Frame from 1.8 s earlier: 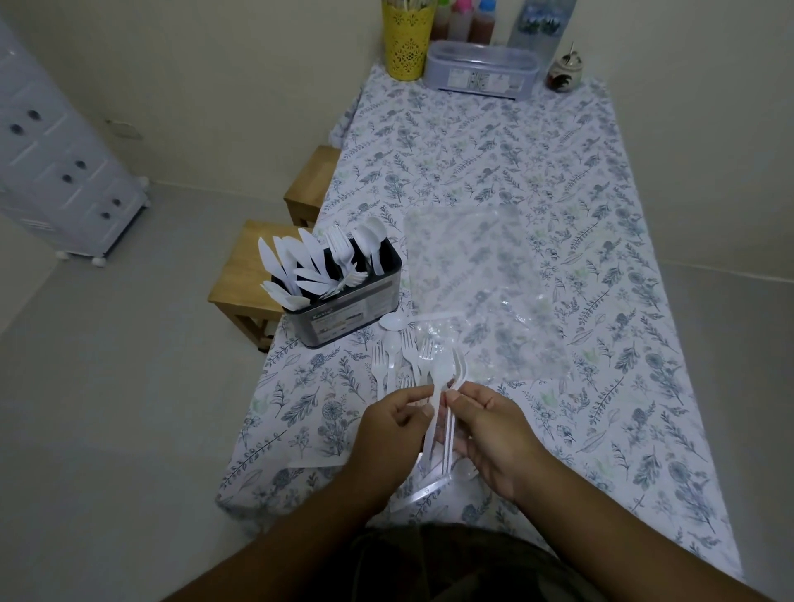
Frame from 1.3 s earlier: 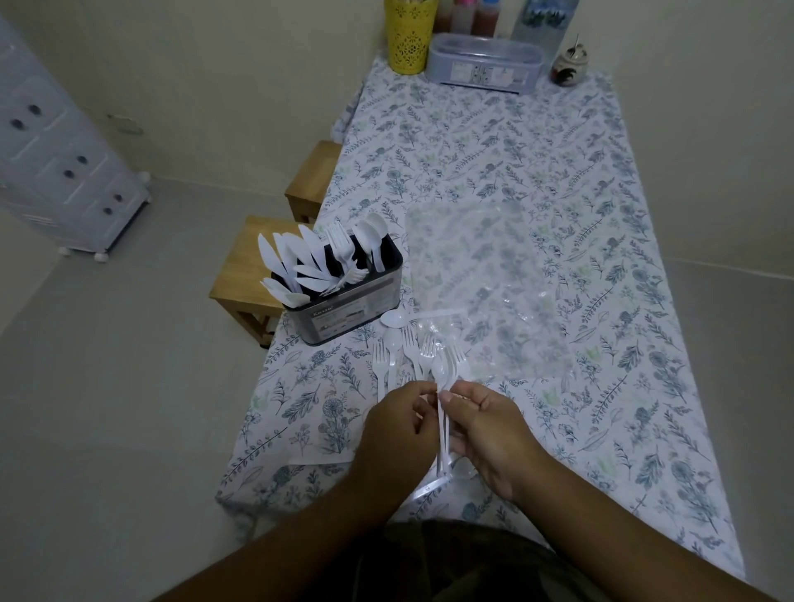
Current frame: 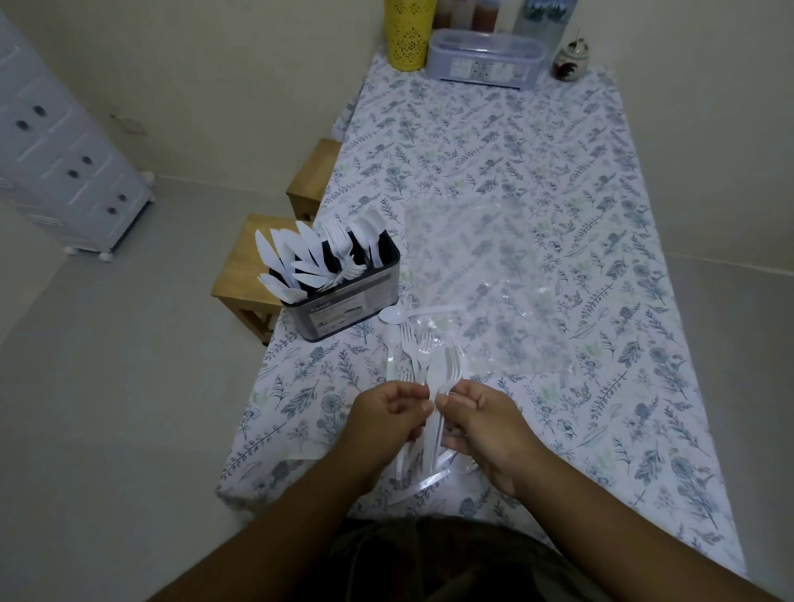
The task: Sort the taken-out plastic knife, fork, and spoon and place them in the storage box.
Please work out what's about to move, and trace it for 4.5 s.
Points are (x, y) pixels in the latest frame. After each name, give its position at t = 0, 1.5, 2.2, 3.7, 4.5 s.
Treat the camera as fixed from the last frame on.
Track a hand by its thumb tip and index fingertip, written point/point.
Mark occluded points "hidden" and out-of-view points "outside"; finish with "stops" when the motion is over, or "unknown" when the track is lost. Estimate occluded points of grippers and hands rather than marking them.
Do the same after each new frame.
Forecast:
bunch of white plastic forks: (438, 407) (465, 431) (463, 430) (518, 438) (528, 436)
left hand: (428, 406)/(427, 396) (384, 406)/(383, 419) (398, 409)/(381, 411) (457, 409)/(458, 403) (434, 432)/(426, 428)
right hand: (438, 402)/(433, 406) (451, 425)/(467, 427) (450, 424)/(472, 430) (507, 432)/(533, 449) (519, 430)/(517, 424)

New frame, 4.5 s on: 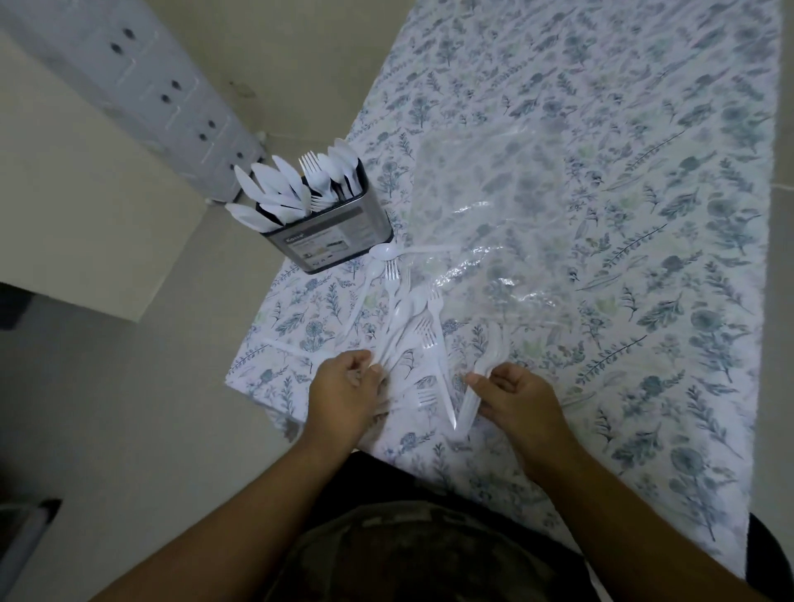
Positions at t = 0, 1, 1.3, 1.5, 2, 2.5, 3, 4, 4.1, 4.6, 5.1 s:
bunch of white plastic forks: (479, 385) (460, 409) (461, 412) (469, 414) (478, 396) (465, 390) (486, 399) (415, 404) (412, 404) (412, 379) (444, 382)
left hand: (374, 362)/(373, 359) (455, 372)/(458, 386) (457, 377)/(461, 381) (449, 372)/(444, 382) (430, 370)/(426, 365) (449, 379)/(456, 376) (434, 333)/(427, 328) (386, 363)/(367, 366) (385, 360)/(366, 363) (403, 362)/(380, 370) (417, 368)/(421, 366)
right hand: (469, 377)/(470, 371) (450, 405)/(460, 408) (452, 406)/(464, 413) (457, 409)/(465, 412) (466, 390)/(467, 381) (453, 383)/(450, 372) (469, 393)/(473, 378) (398, 398)/(418, 408) (394, 397)/(411, 408) (403, 374)/(421, 389) (435, 379)/(438, 393)

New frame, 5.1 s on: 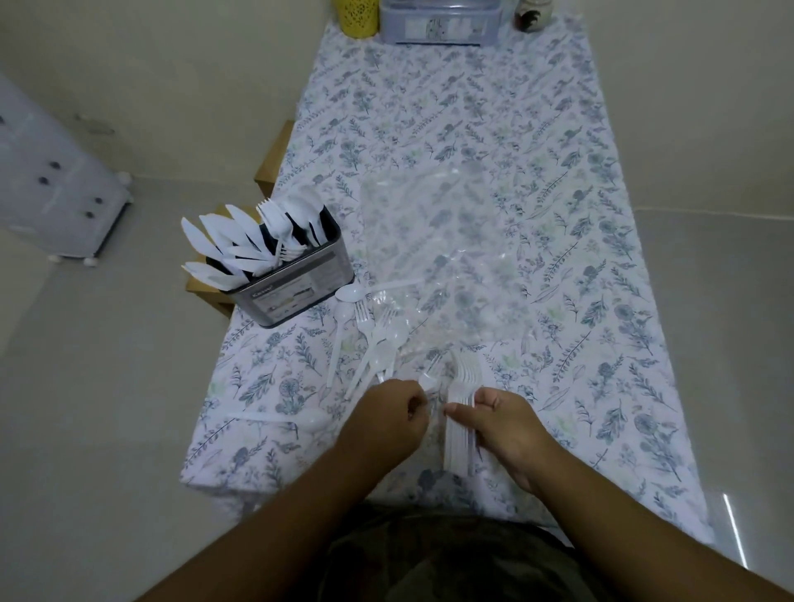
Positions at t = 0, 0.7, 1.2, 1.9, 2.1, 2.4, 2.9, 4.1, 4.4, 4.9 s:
bunch of white plastic forks: (462, 410) (438, 411) (431, 421) (430, 392) (430, 390) (431, 394) (440, 412) (303, 200) (265, 187) (265, 189)
left hand: (426, 403)/(428, 400) (418, 403)/(418, 387) (368, 381)/(375, 370) (400, 403)/(405, 389) (394, 393)/(401, 379) (398, 398)/(407, 390) (370, 338)/(358, 335) (255, 189)/(258, 184) (222, 171)/(225, 172) (224, 180)/(230, 176)
right hand: (448, 410)/(463, 422) (424, 407)/(456, 417) (406, 427)/(414, 422) (409, 398)/(410, 386) (411, 393)/(410, 380) (408, 405)/(410, 389) (415, 417)/(421, 406) (287, 200)/(286, 210) (250, 194)/(273, 205) (249, 196)/(262, 208)

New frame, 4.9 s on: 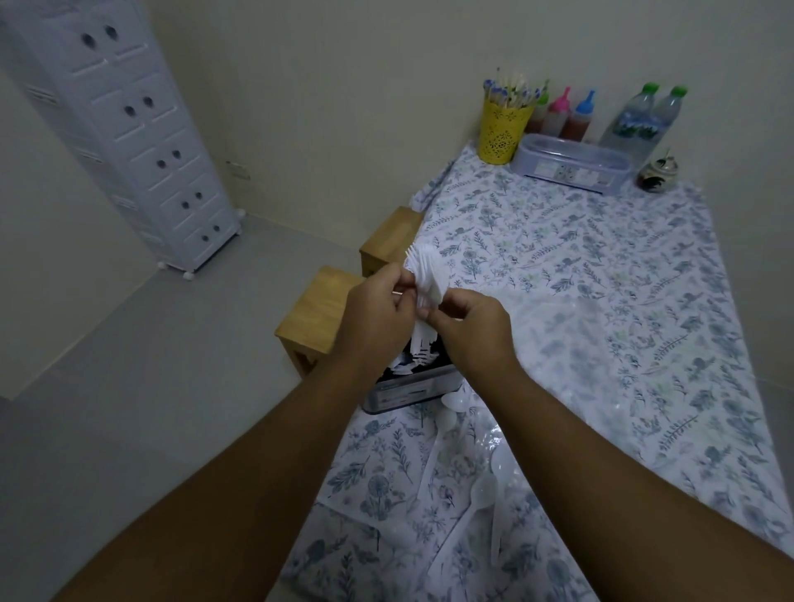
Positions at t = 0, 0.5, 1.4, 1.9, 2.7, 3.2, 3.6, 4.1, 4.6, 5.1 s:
bunch of white plastic forks: (426, 298) (434, 291) (433, 327) (421, 328) stops
bunch of white plastic spoons: hidden hidden hidden hidden hidden (480, 524) (533, 560) (552, 554) (536, 558) (536, 536)
left hand: (409, 292)/(419, 292) (418, 291)/(424, 286) (413, 318)/(405, 332) (414, 333)/(396, 348) (378, 546)/(377, 526) (457, 515)/(452, 518) (473, 537)/(462, 537) (518, 519)/(508, 509) (564, 572)/(567, 549) (455, 478)/(444, 458)
right hand: (422, 308)/(440, 328) (429, 300)/(431, 309) (425, 344)/(439, 353) (428, 357)/(448, 312) (446, 525)/(435, 514) (491, 513)/(474, 528) (530, 540)/(521, 546) (565, 551)/(551, 546) (550, 516)/(534, 522) (537, 501)/(524, 510)

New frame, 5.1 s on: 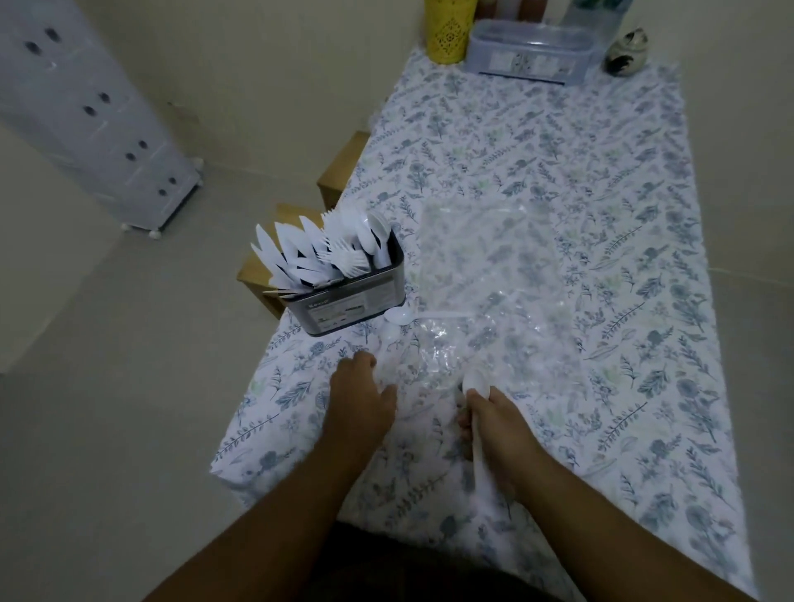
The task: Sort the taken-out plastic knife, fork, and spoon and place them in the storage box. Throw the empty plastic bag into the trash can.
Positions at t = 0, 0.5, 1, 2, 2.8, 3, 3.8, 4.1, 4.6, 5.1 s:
bunch of white plastic spoons: (479, 428) (414, 388) (468, 418) (443, 414) (388, 205) (380, 206) (382, 247) stops
white plastic spoon: (421, 315) (421, 315) (426, 315) (419, 393) hidden hidden hidden hidden hidden hidden
clear plastic bag: (495, 298) (495, 298) (495, 298) (495, 298) hidden hidden (487, 300) (490, 401) (491, 418) (480, 455)
left hand: (392, 383)/(381, 366) (386, 405)/(396, 394) (407, 331)/(407, 300) (429, 413)/(422, 389) (376, 206)/(378, 204) (367, 204)/(368, 205) (459, 381)/(455, 343) (462, 431)/(442, 434) (422, 336)/(435, 366) (420, 405)/(423, 376)
right hand: (469, 394)/(458, 404) (394, 349)/(399, 363) (452, 381)/(443, 394) (443, 393)/(423, 401) (387, 212)/(393, 178) (376, 208)/(378, 172) (498, 383)/(505, 363) (518, 454)/(524, 420) (611, 388)/(572, 400) (524, 449)/(562, 408)

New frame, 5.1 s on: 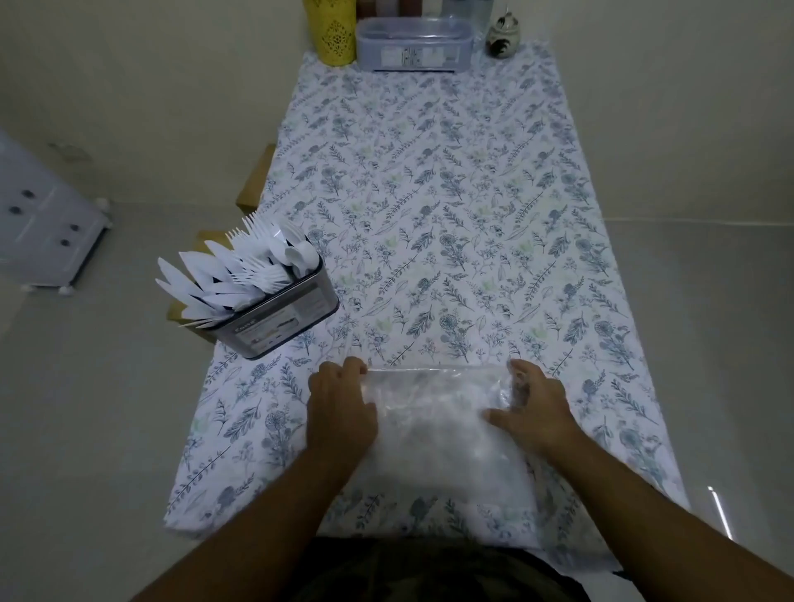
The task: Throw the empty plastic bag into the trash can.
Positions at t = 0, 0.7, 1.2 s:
clear plastic bag: (440, 434) (465, 436) outside
left hand: (371, 401)/(368, 373) (492, 478)/(511, 426) outside
right hand: (475, 418)/(503, 371) (523, 481)/(527, 444) outside

